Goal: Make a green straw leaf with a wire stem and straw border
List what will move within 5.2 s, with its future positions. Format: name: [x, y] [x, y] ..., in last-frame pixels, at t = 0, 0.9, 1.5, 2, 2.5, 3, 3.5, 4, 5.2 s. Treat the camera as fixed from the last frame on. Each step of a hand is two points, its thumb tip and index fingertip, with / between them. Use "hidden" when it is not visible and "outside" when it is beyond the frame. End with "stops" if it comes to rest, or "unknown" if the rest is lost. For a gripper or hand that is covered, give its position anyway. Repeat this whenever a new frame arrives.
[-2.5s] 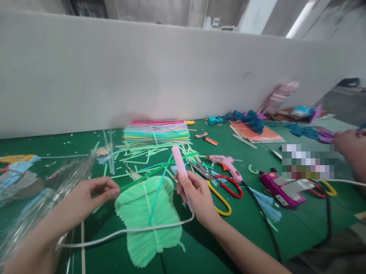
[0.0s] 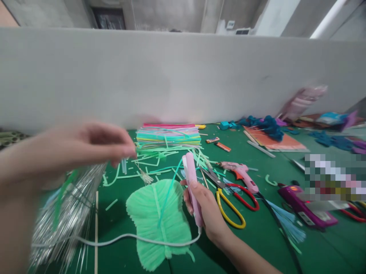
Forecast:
pink mini hair straightener: [193, 187] [174, 187] [152, 192] [153, 192] [195, 188] [190, 190] [173, 182] [116, 166] [128, 164]
dark green pipe cleaner: hidden [79, 204] [79, 195] [82, 194] [79, 199] [133, 187] [133, 179] [127, 178] [109, 172]
right hand: [191, 178]/[182, 185] [173, 200]/[164, 198] [151, 205]/[157, 206] [151, 203]/[155, 204] [191, 184]/[183, 192] [176, 195]/[181, 199] [172, 194]/[170, 192] [116, 180]/[123, 166] [124, 184]/[120, 174]

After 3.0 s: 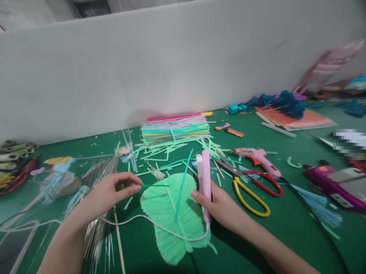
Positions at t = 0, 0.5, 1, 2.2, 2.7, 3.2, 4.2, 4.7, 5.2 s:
pink mini hair straightener: [205, 183] [187, 177] [126, 166] [138, 164] [150, 144] [107, 146] [119, 144] stops
dark green pipe cleaner: [146, 186] [144, 179] [138, 179] [119, 174] [81, 172] outside [156, 178] [153, 181] [144, 189]
left hand: [143, 185]/[141, 186] [135, 186]/[140, 182] [131, 186]/[134, 185] [136, 172]/[136, 174] [98, 166]/[106, 162] outside/[23, 186] [153, 184]/[156, 200] [147, 186]/[146, 189] [149, 187]/[149, 179]
right hand: [192, 190]/[197, 193] [187, 189]/[185, 187] [128, 180]/[133, 166] [136, 185]/[131, 175] [148, 159]/[142, 162] [100, 151]/[106, 149] [166, 161]/[173, 162] [187, 171]/[188, 172] [168, 174]/[167, 175]

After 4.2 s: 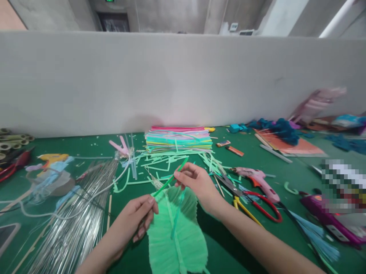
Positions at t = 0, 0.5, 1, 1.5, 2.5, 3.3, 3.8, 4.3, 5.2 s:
dark green pipe cleaner: [160, 190] [154, 192] [144, 199] [96, 240] [96, 226] [171, 153] [175, 145] [148, 194] [140, 184]
teal pipe cleaner: [179, 209] [179, 209] [179, 209] [179, 209] [179, 209] [179, 209] [179, 209] [179, 209] [187, 220]
left hand: [157, 195]/[156, 213] [149, 197]/[145, 199] [150, 198]/[150, 189] [149, 196]/[153, 195] [146, 198]/[142, 203] [161, 156]/[157, 162] [157, 148]/[154, 151] [141, 199]/[139, 197] [135, 192]/[135, 189]
right hand: [173, 173]/[178, 175] [190, 185]/[190, 186] [170, 186]/[169, 187] [161, 191]/[160, 192] [167, 192]/[166, 182] [205, 136]/[204, 145] [202, 145]/[200, 146] [191, 186]/[192, 188] [188, 215]/[187, 217]

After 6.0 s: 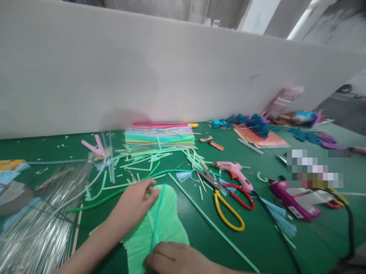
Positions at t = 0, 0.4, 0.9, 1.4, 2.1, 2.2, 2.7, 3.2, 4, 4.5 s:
teal pipe cleaner: [158, 215] [144, 218] [63, 194] [35, 241] [118, 198] [111, 202] [116, 232] [114, 235] hidden hidden
left hand: [159, 190]/[158, 187] [159, 180]/[158, 185] [126, 197]/[126, 201] [124, 196]/[127, 198] [115, 200]/[114, 201] [105, 203]/[103, 206] [120, 225]/[110, 241] [113, 232]/[107, 247] [115, 184]/[118, 181] [150, 146]/[150, 132]
right hand: outside/[150, 269] outside/[132, 267] [157, 263]/[142, 259] [153, 256]/[138, 253] [153, 189]/[152, 191] [160, 185]/[159, 189] [150, 193]/[152, 196] [143, 202]/[137, 195] [155, 134]/[154, 119] [159, 129]/[159, 126]

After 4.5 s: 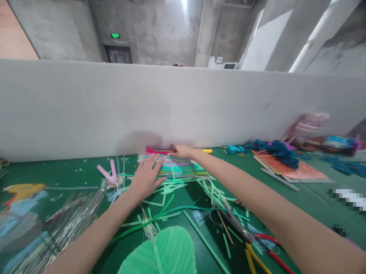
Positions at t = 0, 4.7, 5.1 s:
left hand: [163, 176]/[164, 160] [132, 192]/[122, 169] [128, 201]/[126, 177]

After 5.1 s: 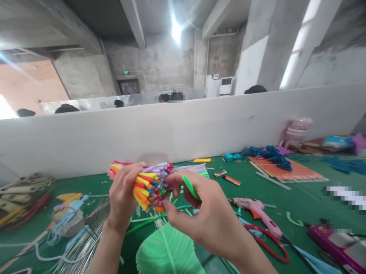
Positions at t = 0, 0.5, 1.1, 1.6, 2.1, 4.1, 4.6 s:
multicolored pipe cleaner bundle: [141, 181] [141, 181] [143, 181] [143, 182] [143, 182] [176, 162] [175, 163]
bunch of green and blue pipe cleaners: [190, 187] [193, 191] [190, 193] [189, 202] [194, 204] hidden hidden
left hand: [147, 182]/[146, 169] [145, 181]/[147, 168] [144, 178]/[151, 171] [143, 177]/[149, 172] [142, 176]/[149, 175] [186, 163]/[185, 156] [182, 173]/[181, 169]
right hand: [167, 201]/[164, 187] [169, 198]/[164, 191] [175, 188]/[169, 188] [182, 195]/[172, 194] [185, 194]/[176, 194] unknown

